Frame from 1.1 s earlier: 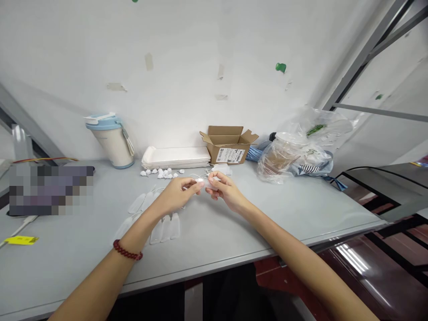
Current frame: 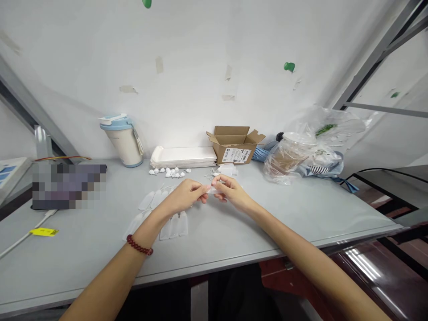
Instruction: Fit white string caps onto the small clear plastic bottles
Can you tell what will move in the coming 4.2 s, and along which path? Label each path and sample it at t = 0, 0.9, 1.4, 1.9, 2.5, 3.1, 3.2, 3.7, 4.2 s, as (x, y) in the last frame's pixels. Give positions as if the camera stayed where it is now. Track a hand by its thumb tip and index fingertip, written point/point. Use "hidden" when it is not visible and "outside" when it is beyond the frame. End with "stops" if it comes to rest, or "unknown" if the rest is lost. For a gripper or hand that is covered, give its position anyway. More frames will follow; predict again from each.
small clear plastic bottle: (215, 188) (212, 188) (212, 183) (213, 182) (223, 160) (223, 169) (222, 169) hidden hidden
small white cap: (209, 190) (204, 189) (206, 183) (207, 183) (217, 158) hidden hidden hidden hidden
small white cap: hidden hidden hidden hidden (152, 174) (154, 172) (153, 172) (183, 179) (192, 184)
left hand: (212, 187)/(206, 202) (209, 185)/(204, 194) (212, 188)/(203, 186) (213, 183)/(207, 193) (150, 173)/(156, 173) (150, 177)/(156, 174) (150, 178)/(156, 175) (184, 181)/(186, 178) (195, 187)/(193, 186)
right hand: (212, 183)/(216, 187) (208, 190)/(208, 187) (213, 184)/(209, 184) (211, 185)/(207, 186) (226, 162)/(221, 155) (227, 167)/(221, 164) (227, 166)/(221, 163) (194, 222)/(184, 223) (187, 228)/(184, 232)

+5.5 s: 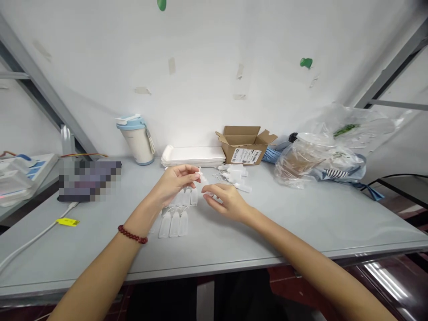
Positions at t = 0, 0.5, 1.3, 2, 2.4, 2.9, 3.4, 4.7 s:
small clear plastic bottle: (205, 183) (211, 183) (216, 184) (216, 182) (214, 181) (217, 182) (216, 178) (214, 178)
small white cap: (199, 174) (200, 178) (199, 177) (201, 179) (204, 180) (209, 185) stops
left hand: (202, 174)/(200, 173) (203, 179)/(202, 177) (204, 172)/(197, 184) (206, 174)/(200, 191) (207, 178)/(204, 191) (212, 188)/(209, 193) (212, 180)/(210, 193) (213, 188)/(207, 189)
right hand: (207, 196)/(202, 195) (217, 181)/(213, 183) (214, 179)/(217, 181) (216, 175)/(219, 179) (218, 173)/(221, 178) (219, 172)/(216, 180) (216, 179)/(214, 176) (210, 185)/(213, 192)

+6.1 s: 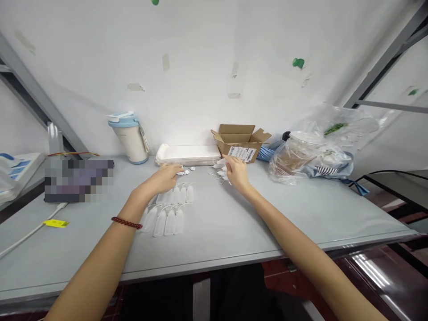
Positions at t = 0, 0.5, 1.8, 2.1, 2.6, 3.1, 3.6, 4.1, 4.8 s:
small clear plastic bottle: (190, 194) (190, 194) (198, 197) (202, 180) (206, 177) (201, 180) (205, 182) (207, 181) (209, 181)
small white cap: hidden hidden (191, 169) (189, 168) (197, 178) (194, 171) (197, 177) (200, 178) (201, 178)
left hand: (174, 175)/(187, 173) (175, 183)/(190, 177) (181, 178)/(194, 175) (190, 170)/(191, 172) (202, 177)/(197, 181) (198, 168)/(196, 171) (203, 173)/(199, 179) (202, 177)/(200, 182) (205, 175)/(203, 178)
right hand: (229, 164)/(222, 156) (208, 184)/(196, 178) (201, 196)/(193, 199) (203, 186)/(197, 182) (203, 184)/(201, 181) (203, 187)/(206, 183) (207, 179)/(210, 182) (210, 173)/(214, 179) (203, 184)/(201, 180)

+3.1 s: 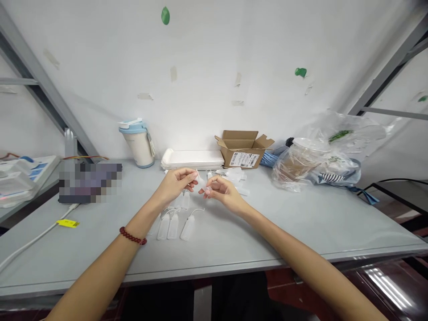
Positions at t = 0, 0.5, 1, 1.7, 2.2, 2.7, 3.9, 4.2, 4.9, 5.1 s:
small clear plastic bottle: (203, 185) (207, 188) (209, 187) (211, 187) (210, 188) (211, 186) (216, 192) stops
small white cap: (197, 176) (200, 182) (202, 183) (204, 183) (204, 183) (206, 184) (209, 189) stops
left hand: (200, 173)/(199, 176) (205, 178)/(202, 184) (205, 182)/(203, 187) (207, 180)/(205, 183) (205, 181)/(206, 182) (207, 182)/(207, 186) (210, 191)/(211, 189) (212, 188)/(209, 194) (213, 187)/(210, 195) (212, 183)/(204, 202)
right hand: (205, 192)/(208, 188) (209, 184)/(212, 187) (212, 179)/(216, 184) (205, 189)/(203, 185) (205, 189)/(208, 189) (208, 185)/(208, 192) (213, 184)/(216, 187) (213, 185)/(215, 186) stops

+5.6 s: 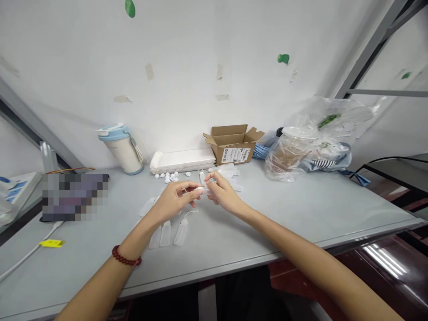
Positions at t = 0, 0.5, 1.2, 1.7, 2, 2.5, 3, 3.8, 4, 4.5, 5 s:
small clear plastic bottle: (208, 187) (202, 188) (206, 187) (202, 185) (203, 186) (211, 177) (223, 166) (222, 170) hidden hidden hidden
small clear plastic bottle: (181, 233) (181, 233) (181, 233) (181, 233) (181, 233) (181, 233) (181, 233) (181, 233) (181, 233) (183, 228) (194, 201)
small white cap: (201, 189) (195, 186) (200, 188) (192, 185) (194, 187) hidden hidden hidden hidden hidden hidden
small white cap: hidden hidden hidden hidden hidden hidden (153, 176) (150, 178) (153, 173) (177, 178) (177, 177)
left hand: (205, 189)/(203, 194) (199, 180)/(194, 198) (202, 185)/(201, 195) (194, 180)/(191, 195) (196, 187)/(196, 194) (171, 169)/(173, 175) (153, 180)/(160, 174) (151, 180)/(156, 178) (155, 174)/(157, 169) (180, 179)/(181, 179) (181, 174)/(180, 177)
right hand: (206, 183)/(205, 182) (200, 183)/(202, 185) (203, 177)/(203, 187) (201, 187)/(197, 182) (202, 188)/(200, 187) (210, 173)/(208, 179) (228, 166)/(223, 163) (224, 167)/(221, 165) (204, 189)/(199, 187) (183, 251)/(177, 246) (193, 217)/(192, 214)

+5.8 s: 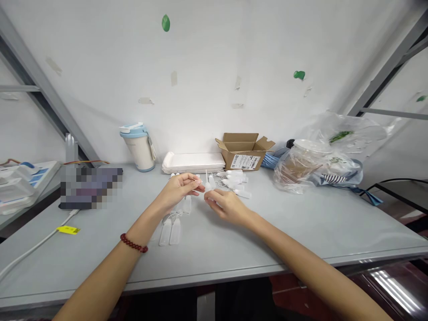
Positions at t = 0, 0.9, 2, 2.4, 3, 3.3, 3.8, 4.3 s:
small clear plastic bottle: (209, 190) (208, 194) (213, 187) (213, 188) (216, 186) (215, 186) (211, 187) (214, 190)
small white cap: (201, 184) (202, 183) (203, 185) (205, 187) (207, 186) (207, 188) stops
left hand: (204, 181)/(201, 183) (206, 185)/(205, 187) (209, 186)/(204, 194) (210, 189)/(207, 187) (211, 187)/(206, 196) (212, 191)/(210, 192) (210, 185)/(206, 199) (213, 191)/(206, 199)
right hand: (209, 201)/(205, 202) (211, 202)/(209, 189) (217, 181)/(219, 184) (217, 181)/(219, 185) (220, 178)/(220, 184) (220, 177)/(219, 183) (215, 188)/(212, 185) (217, 183)/(218, 193)

